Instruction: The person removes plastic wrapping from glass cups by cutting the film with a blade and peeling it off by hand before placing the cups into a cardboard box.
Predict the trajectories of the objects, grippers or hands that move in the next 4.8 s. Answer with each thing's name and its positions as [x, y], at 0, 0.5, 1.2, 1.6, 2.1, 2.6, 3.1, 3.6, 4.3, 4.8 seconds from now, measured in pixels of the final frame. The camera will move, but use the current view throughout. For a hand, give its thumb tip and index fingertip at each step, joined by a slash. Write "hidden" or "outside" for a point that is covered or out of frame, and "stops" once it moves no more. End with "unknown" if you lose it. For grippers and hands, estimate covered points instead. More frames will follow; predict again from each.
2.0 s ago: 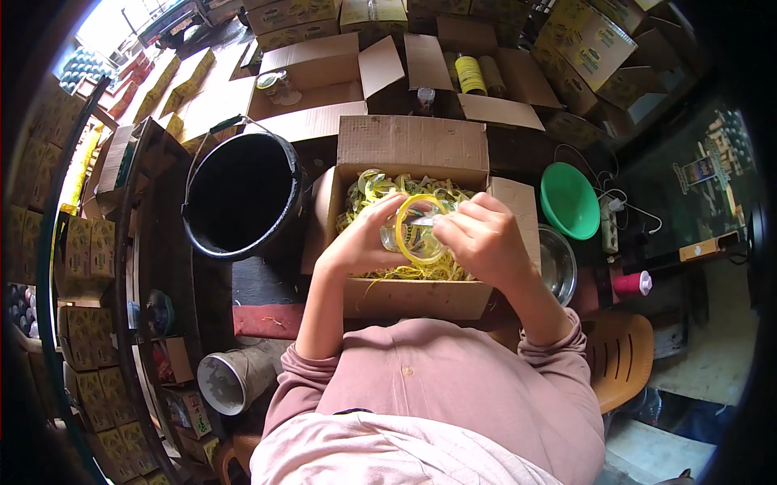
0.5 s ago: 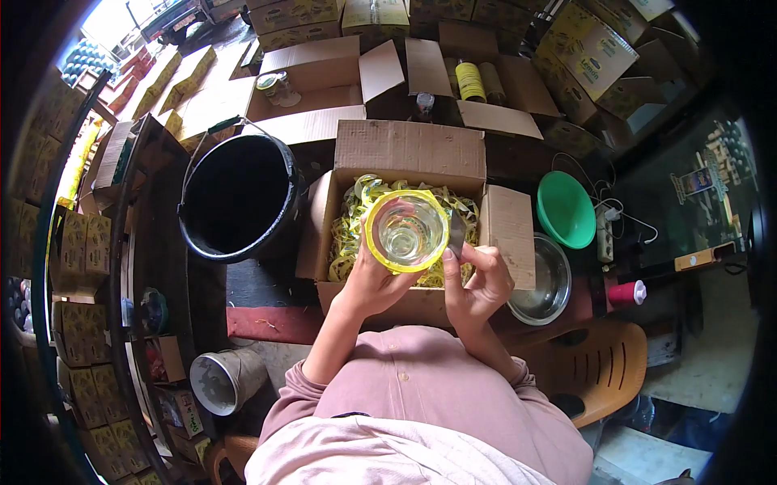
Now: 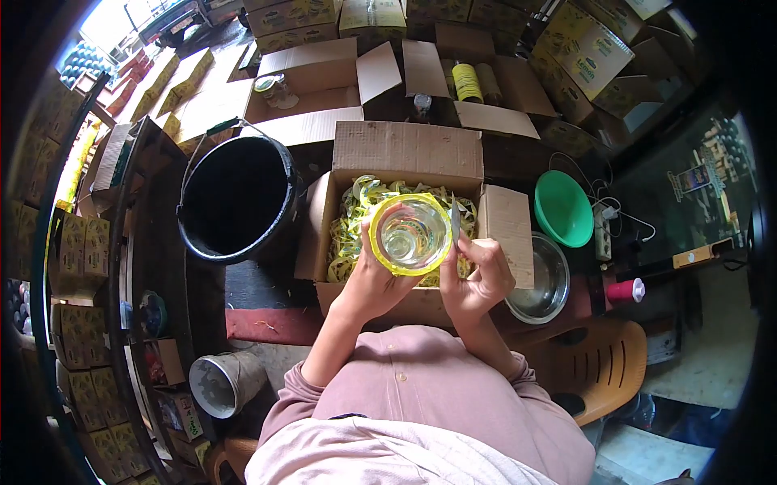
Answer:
clear cup with yellow rim: [409, 235] [409, 241] [406, 242] [400, 241] [410, 253] [416, 253] [432, 264] [414, 254] [418, 232] [423, 235]
small metal blade: [455, 223] [452, 219] [445, 217] [440, 220] [443, 217] [457, 225] [471, 234] [457, 233] [473, 227] [469, 234]
left hand: [425, 266]/[386, 204] [424, 277]/[398, 209] [421, 277]/[398, 213] [417, 272]/[390, 211] [420, 288]/[406, 225] [441, 280]/[417, 228] [450, 292]/[440, 237] [435, 283]/[421, 227] [438, 264]/[415, 205] [446, 265]/[423, 203]
right hand: [449, 245]/[457, 233] [452, 238]/[458, 228] [448, 238]/[451, 223] [442, 243]/[448, 228] [445, 241]/[450, 222] [457, 249]/[475, 224] [474, 257]/[503, 222] [461, 256]/[488, 220] [471, 247]/[496, 224] [465, 253]/[476, 237]

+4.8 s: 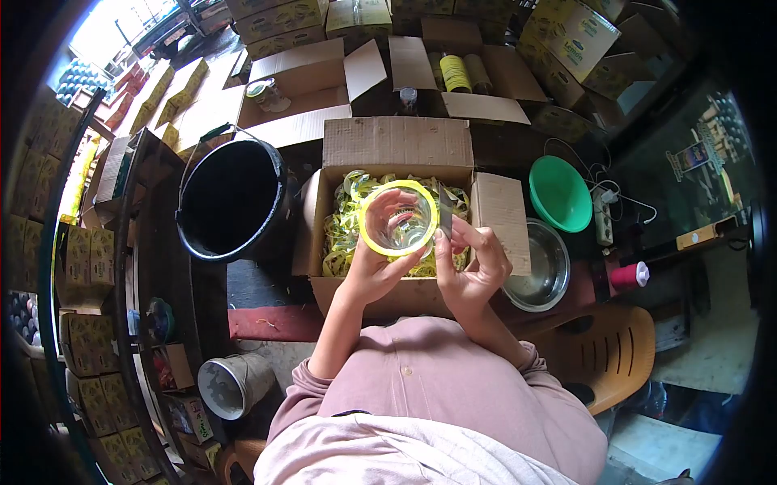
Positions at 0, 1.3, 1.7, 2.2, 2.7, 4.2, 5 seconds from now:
clear cup with yellow rim: [399, 221] [414, 226] [411, 225] [410, 222] [421, 236] [417, 232] [421, 240]
small metal blade: [444, 216] [453, 199] [456, 205] [445, 218] [453, 200] [460, 221] [462, 221]
left hand: [426, 250]/[398, 189] [426, 262]/[403, 197] [407, 253]/[403, 195] [407, 252]/[397, 193] [427, 269]/[416, 208] [434, 266]/[417, 203] [435, 273]/[428, 216]
right hand: [442, 236]/[450, 218] [451, 228]/[457, 213] [455, 233]/[461, 215] [449, 243]/[451, 223] [460, 230]/[461, 211] [458, 244]/[463, 229] [462, 244]/[465, 228]

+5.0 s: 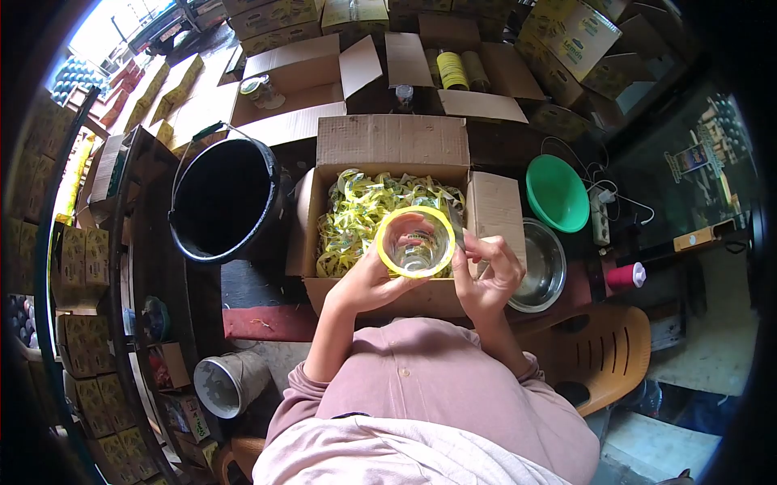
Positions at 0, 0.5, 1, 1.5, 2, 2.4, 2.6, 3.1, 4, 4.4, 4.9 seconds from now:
small metal blade: [458, 226] [460, 228] [466, 231] [457, 227] [445, 221] [441, 217] [450, 217] [449, 226] [448, 215] [456, 216] [448, 225]
left hand: [430, 278]/[423, 220] [425, 281]/[414, 212] [425, 280]/[420, 220] [428, 287]/[426, 231] [431, 287]/[424, 230] [433, 280]/[422, 226] [435, 282]/[423, 219] [430, 265]/[402, 210] [429, 276]/[412, 214] [424, 267]/[411, 206] [429, 270]/[408, 207]

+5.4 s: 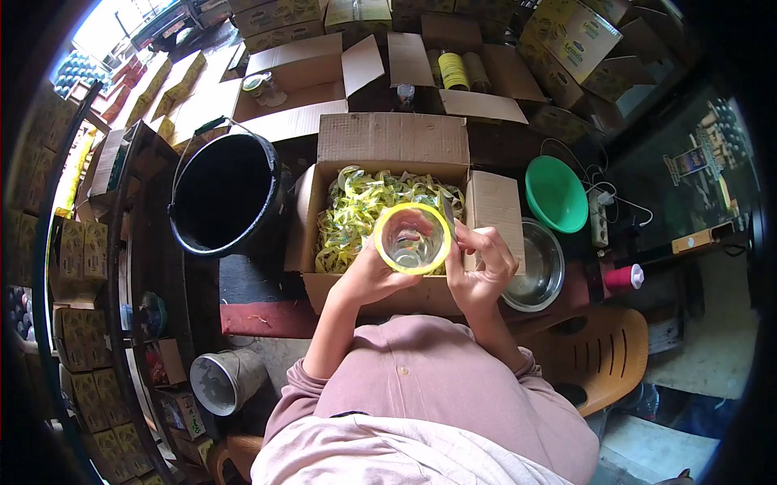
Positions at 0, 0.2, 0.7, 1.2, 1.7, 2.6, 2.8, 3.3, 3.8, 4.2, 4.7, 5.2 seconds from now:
clear cup with yellow rim: [412, 240] [412, 239] [406, 232] [412, 242] [413, 237] [413, 241] [412, 229] [411, 231] [418, 241] [418, 239] [409, 222] [411, 225]
left hand: [425, 275]/[419, 214] [426, 273]/[420, 215] [426, 264]/[410, 205] [429, 274]/[422, 215] [419, 253]/[415, 205] [425, 270]/[418, 216] [428, 263]/[414, 202] [431, 261]/[412, 202] [431, 275]/[424, 214] [428, 274]/[419, 212] [431, 257]/[408, 202] [436, 257]/[411, 201]
right hand: [452, 241]/[455, 223] [450, 237]/[454, 219] [444, 246]/[450, 235] [446, 236]/[453, 218] [449, 231]/[452, 213] [451, 234]/[452, 216] [452, 232]/[455, 212] [451, 240]/[475, 213] [455, 235]/[479, 205] [451, 238]/[482, 209] [452, 240]/[497, 209] [454, 238]/[462, 222]

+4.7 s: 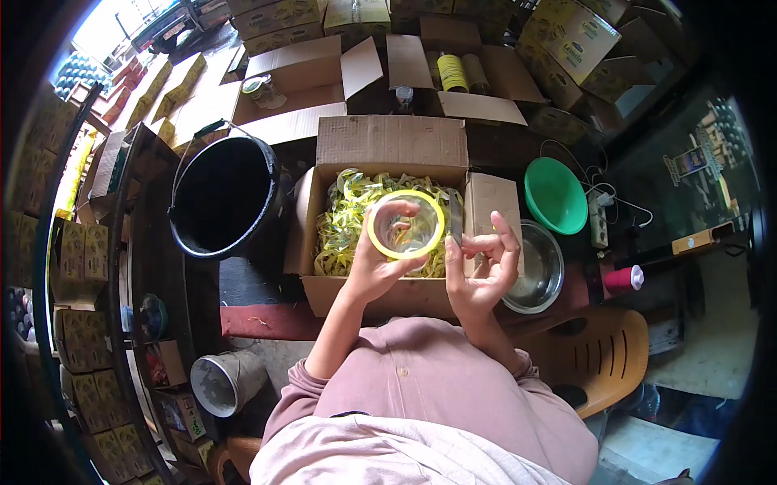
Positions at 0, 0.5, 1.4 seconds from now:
clear cup with yellow rim: [406, 226] [408, 229] [420, 237]
small metal blade: [455, 218] [449, 221] [455, 201]
left hand: [428, 260]/[405, 205] [433, 260]/[408, 204] [433, 273]/[424, 212]
right hand: [448, 243]/[493, 212] [450, 241]/[458, 226] [457, 230]/[462, 214]

